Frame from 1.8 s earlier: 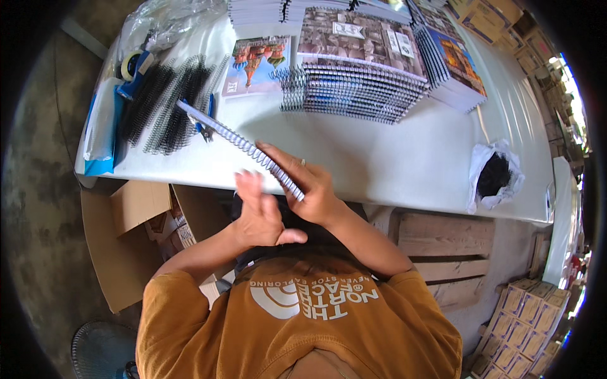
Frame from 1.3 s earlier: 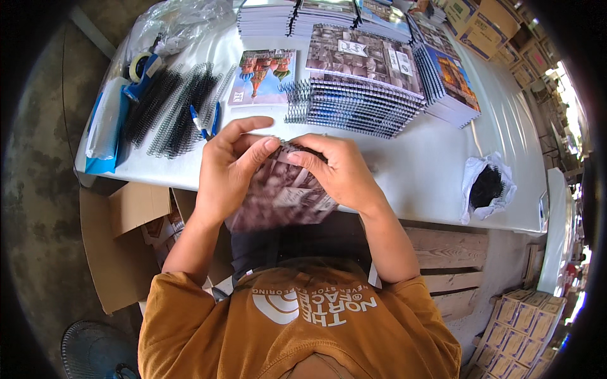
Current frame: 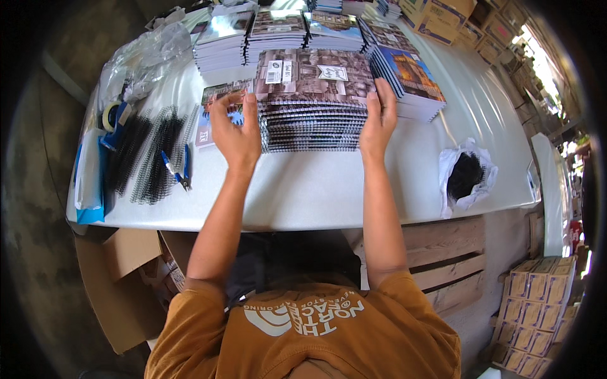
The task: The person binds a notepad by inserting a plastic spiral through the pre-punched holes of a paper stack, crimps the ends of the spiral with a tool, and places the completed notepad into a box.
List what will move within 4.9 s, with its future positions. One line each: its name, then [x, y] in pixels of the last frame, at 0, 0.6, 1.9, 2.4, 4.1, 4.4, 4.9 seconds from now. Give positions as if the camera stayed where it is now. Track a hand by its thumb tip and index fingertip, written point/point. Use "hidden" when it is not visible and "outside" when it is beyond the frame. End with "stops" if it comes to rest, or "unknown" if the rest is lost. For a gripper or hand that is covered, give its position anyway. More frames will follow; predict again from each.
notebook with cathedral cover: [214, 109] [214, 109] [241, 179] [265, 182] [277, 175] [272, 181] [272, 191]
black plastic spiral coil: hidden hidden hidden hidden [211, 156] [172, 194] [199, 172]
left hand: [252, 95]/[243, 100] [251, 83]/[258, 95] [202, 196]/[170, 179] [172, 134]/[161, 136] [206, 158]/[207, 167] [199, 159]/[198, 163] [207, 180]/[206, 160]
right hand: [369, 93]/[378, 83] [374, 86]/[378, 82] [272, 195]/[264, 180] [297, 187]/[292, 172] [316, 180]/[312, 164] [314, 186]/[306, 173] [309, 198]/[298, 182]

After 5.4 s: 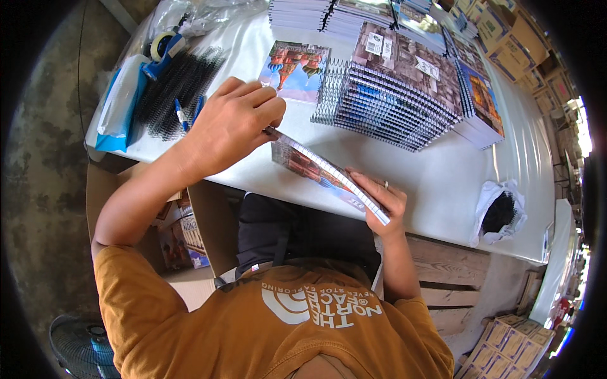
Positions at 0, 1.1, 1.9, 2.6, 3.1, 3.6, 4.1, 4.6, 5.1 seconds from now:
notebook with cathedral cover: [324, 172] [314, 182] [304, 198] [300, 177] [312, 186] [311, 174] [315, 174] [309, 171] [290, 159]
black plastic spiral coil: [268, 131] [237, 129] [237, 144] [252, 127] [234, 133] [252, 120] [238, 125] [249, 118] [268, 131]
left hand: [262, 145]/[273, 113] [295, 228]/[279, 163] [318, 204]/[282, 154] [313, 232]/[307, 178] [326, 180]/[298, 157] [330, 171]/[309, 155] [308, 167]/[309, 151] [323, 195]/[333, 133] [310, 252]/[323, 195]
right hand: [358, 192]/[355, 171] [329, 196]/[328, 177] [313, 199]/[314, 179] [318, 190]/[321, 166] [322, 182]/[321, 157] [326, 183]/[325, 162] [329, 179]/[328, 159] [325, 181]/[322, 159] [318, 190]/[317, 163]

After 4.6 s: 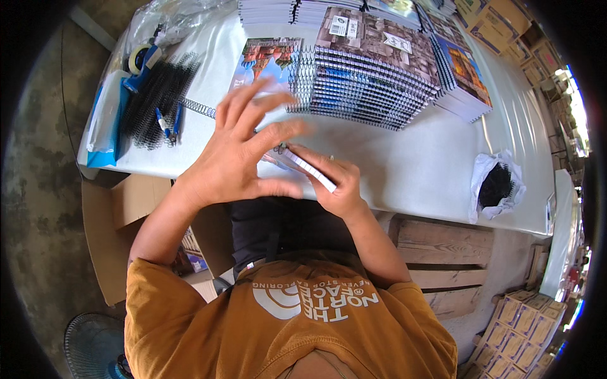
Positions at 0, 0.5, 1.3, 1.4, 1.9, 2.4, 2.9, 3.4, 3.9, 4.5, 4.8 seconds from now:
notebook with cathedral cover: [289, 161] [270, 151] [260, 180] [253, 158] [280, 205] [295, 159] [386, 38] [384, 41] [379, 37] stops
notebook with cathedral cover: [267, 63] [267, 63] [267, 63] [267, 63] [267, 63] [267, 63] [267, 63] [267, 63] [246, 95] [277, 151] [290, 138]
black plastic spiral coil: [216, 115] [242, 126] [221, 153] [236, 142] [269, 131] [296, 127] hidden hidden hidden hidden hidden
left hand: [299, 182]/[300, 118] [298, 242]/[302, 183] [309, 222]/[276, 155] [302, 235]/[268, 183] [254, 141]/[260, 134] [286, 135]/[290, 117] [325, 16]/[314, 8] [310, 28]/[301, 34] [257, 144]/[260, 116] [234, 149]/[223, 111] [261, 141]/[250, 115]
right hand: [304, 168]/[296, 147] [298, 179]/[291, 151] [276, 193]/[261, 169] [276, 178]/[265, 151] [270, 146]/[277, 144] [294, 139]/[310, 128] [448, 70]/[434, 58] [437, 75]/[437, 80] [297, 185]/[287, 187] [331, 180]/[327, 172] [332, 144]/[337, 134]

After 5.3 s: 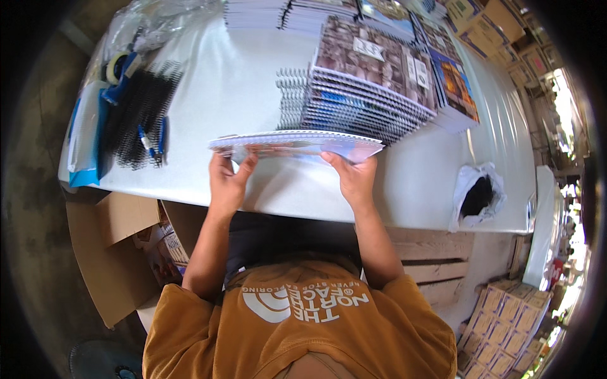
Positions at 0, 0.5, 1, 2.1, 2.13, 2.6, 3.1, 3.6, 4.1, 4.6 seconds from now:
notebook with cathedral cover: [296, 146] [286, 150] [285, 154] [302, 152] [302, 152] [302, 158] [296, 166] [272, 188] [272, 191] [270, 193]
black plastic spiral coil: hidden hidden hidden [183, 159] [199, 120] [226, 120] [216, 114] [208, 147] [208, 158] [181, 154]
left hand: [253, 155]/[245, 142] [221, 146]/[225, 130] [166, 98]/[158, 105] [225, 114]/[224, 116] [226, 117]/[226, 115] [228, 132]/[228, 117] [261, 185]/[245, 136] [215, 155]/[153, 114] [233, 197]/[200, 134] [257, 210]/[219, 150]
right hand: [321, 152]/[330, 143] [316, 163]/[317, 143] [324, 161]/[319, 145] [337, 160]/[332, 145] [337, 161]/[332, 145] [331, 169]/[327, 150] [327, 179]/[322, 159] [305, 200]/[299, 184] [309, 197]/[303, 183] [297, 205]/[293, 186]

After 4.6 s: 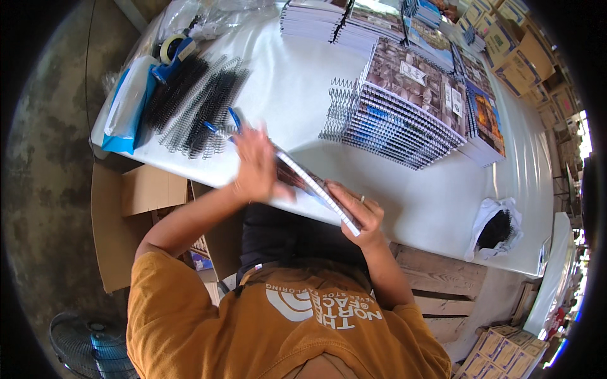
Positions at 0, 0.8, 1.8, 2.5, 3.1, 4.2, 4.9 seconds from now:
notebook with cathedral cover: [311, 188] [309, 193] [324, 193] [316, 191] [317, 183] [333, 202] [336, 208]
black plastic spiral coil: [232, 135] [252, 147] [281, 151] [293, 160] [298, 162] [329, 156] [340, 162]
left hand: [292, 205]/[270, 140] [263, 196]/[197, 137] [317, 230]/[305, 162] [317, 249]/[316, 189] [324, 260]/[335, 202] [321, 163]/[323, 154] [333, 165]/[339, 154]
right hand: [331, 206]/[332, 187] [327, 212]/[327, 193] [327, 205]/[327, 184] [317, 207]/[323, 180] [316, 207]/[322, 176] [329, 178]/[329, 152] [341, 175]/[350, 167]

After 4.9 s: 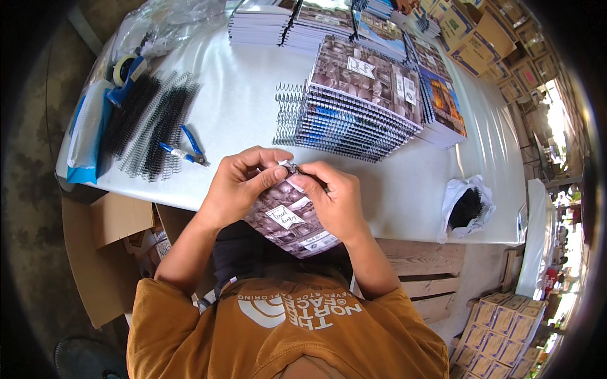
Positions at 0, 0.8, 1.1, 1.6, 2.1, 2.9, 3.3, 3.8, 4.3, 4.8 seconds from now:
notebook with cathedral cover: [292, 214] [396, 48] [378, 80] [370, 69] stops
left hand: [283, 171]/[288, 160] [357, 36]/[324, 21] [326, 64]/[306, 64] [269, 97]/[253, 80] [125, 269]/[124, 274] [165, 267]/[158, 270] [155, 266]/[158, 269] [150, 263]/[151, 268] [144, 260]/[148, 264] [94, 302]/[92, 306]
right hand: [293, 180]/[301, 171] [454, 114]/[462, 113] [416, 114]/[425, 108] [429, 133]/[446, 129] [337, 195]/[347, 177] [348, 194]/[356, 178] [341, 202]/[347, 187] [342, 206]/[341, 194] [341, 203]/[339, 186] [336, 197]/[336, 181]

